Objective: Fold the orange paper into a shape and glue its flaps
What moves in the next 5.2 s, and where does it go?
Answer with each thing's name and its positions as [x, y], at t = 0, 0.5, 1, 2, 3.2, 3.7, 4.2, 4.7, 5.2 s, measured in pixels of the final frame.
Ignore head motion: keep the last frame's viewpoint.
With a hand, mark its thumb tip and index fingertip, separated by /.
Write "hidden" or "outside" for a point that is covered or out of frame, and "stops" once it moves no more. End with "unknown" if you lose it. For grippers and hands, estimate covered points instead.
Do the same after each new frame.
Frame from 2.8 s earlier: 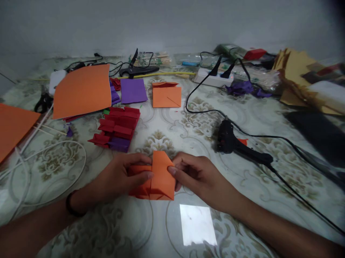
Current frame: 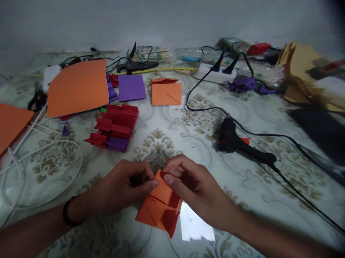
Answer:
folded orange paper: [161, 203] [158, 195] [161, 198] [160, 201] [156, 210] [155, 172] [155, 184] [154, 183] [155, 189]
left hand: [158, 182]/[149, 191] [156, 177]/[148, 186] [160, 190]/[145, 197] [157, 183]/[139, 195] [159, 184]/[139, 195] [145, 159]/[140, 174] [157, 183]/[157, 186] [158, 183]/[158, 185] [159, 189]/[152, 191]
right hand: [163, 174]/[163, 176] [159, 178]/[162, 181] [162, 177]/[167, 185] [161, 182]/[168, 185] [160, 179]/[168, 189] [166, 182]/[168, 183] [158, 182]/[171, 191] [159, 182]/[174, 189] [158, 180]/[180, 188]

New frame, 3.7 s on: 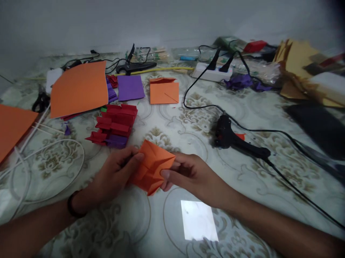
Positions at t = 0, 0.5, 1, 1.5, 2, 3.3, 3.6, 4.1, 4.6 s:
folded orange paper: [152, 167] [152, 179] [151, 178] [153, 183] [152, 185] [150, 188] [154, 189] [165, 192] [161, 199]
left hand: [143, 156]/[138, 170] [154, 178]/[155, 182] [155, 177]/[156, 180] [155, 183]/[150, 186] [154, 176]/[141, 187] [144, 161]/[129, 180] [153, 180]/[152, 175] [150, 193]/[165, 173] [149, 186]/[164, 171]
right hand: [161, 175]/[164, 178] [155, 176]/[167, 185] [156, 177]/[170, 184] [155, 175]/[176, 182] [155, 175]/[170, 184] [161, 166]/[174, 187] [158, 166]/[174, 183] [163, 158]/[174, 176] [163, 161]/[176, 178]

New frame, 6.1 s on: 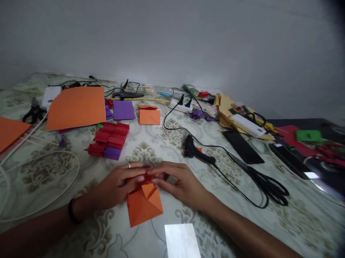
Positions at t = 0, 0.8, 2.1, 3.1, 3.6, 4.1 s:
folded orange paper: [144, 200] [158, 204] [156, 173] [148, 168] [152, 169] [149, 174]
large black-handled scissors: [258, 176] [258, 176] [258, 176] [259, 178] [260, 181] [245, 193]
left hand: [143, 177]/[154, 175] [145, 195]/[145, 184] [145, 190]/[152, 183] [140, 172]/[139, 175] [141, 178]/[143, 176] [141, 176]/[143, 179]
right hand: [150, 181]/[146, 176] [152, 184]/[147, 189] [161, 182]/[159, 183] [273, 185]/[269, 181] [272, 183]/[267, 182] [222, 195]/[212, 179]

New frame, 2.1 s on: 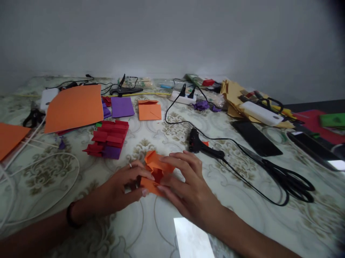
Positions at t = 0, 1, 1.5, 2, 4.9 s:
folded orange paper: [157, 173] [149, 167] [152, 168] [150, 174] [150, 162]
large black-handled scissors: [274, 170] [277, 172] [277, 176] [258, 195] hidden
left hand: [147, 190]/[154, 183] [140, 172]/[141, 174] [141, 178]/[143, 176] [141, 176]/[144, 180] [139, 169]/[140, 170]
right hand: [163, 182]/[160, 184] [294, 180]/[288, 175] [292, 177]/[286, 177] [233, 195]/[220, 177] unknown

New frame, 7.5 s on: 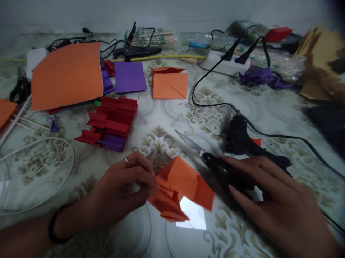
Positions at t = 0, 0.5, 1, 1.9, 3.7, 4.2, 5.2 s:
folded orange paper: [177, 189] [171, 185] [180, 198] [167, 186] [163, 189] [161, 192] [165, 199]
large black-handled scissors: [216, 166] [205, 159] stops
left hand: [152, 186]/[157, 193] [153, 183]/[158, 172] [160, 200]/[153, 182] [156, 194]/[162, 179] [157, 196]/[164, 189] [161, 198]/[154, 161] [159, 206]/[149, 206]
right hand: [227, 176]/[218, 158] [228, 179]/[218, 168] [187, 235]/[183, 224] [178, 198]/[172, 180] [170, 207]/[173, 205] [167, 206]/[173, 218] [177, 209]/[182, 219]

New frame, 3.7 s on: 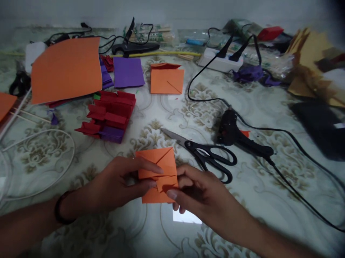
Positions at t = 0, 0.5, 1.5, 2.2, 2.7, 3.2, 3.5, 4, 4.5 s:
folded orange paper: [158, 176] [156, 178] [160, 184] [157, 186] [151, 184] [156, 199] [158, 203] [157, 208] [155, 196]
left hand: [153, 182]/[159, 176] [156, 183]/[150, 151] [155, 190]/[146, 191] [158, 198]/[153, 195] [151, 186]/[145, 184] [150, 198]/[138, 200] [156, 202]/[141, 206] [153, 206]/[139, 208] unknown
right hand: [163, 189]/[167, 189] [161, 189]/[167, 200] [170, 192]/[174, 200] [172, 199]/[172, 200] [172, 195]/[184, 194] [163, 192]/[168, 203] [165, 193]/[171, 211] [167, 202]/[175, 221] [170, 190]/[182, 217]

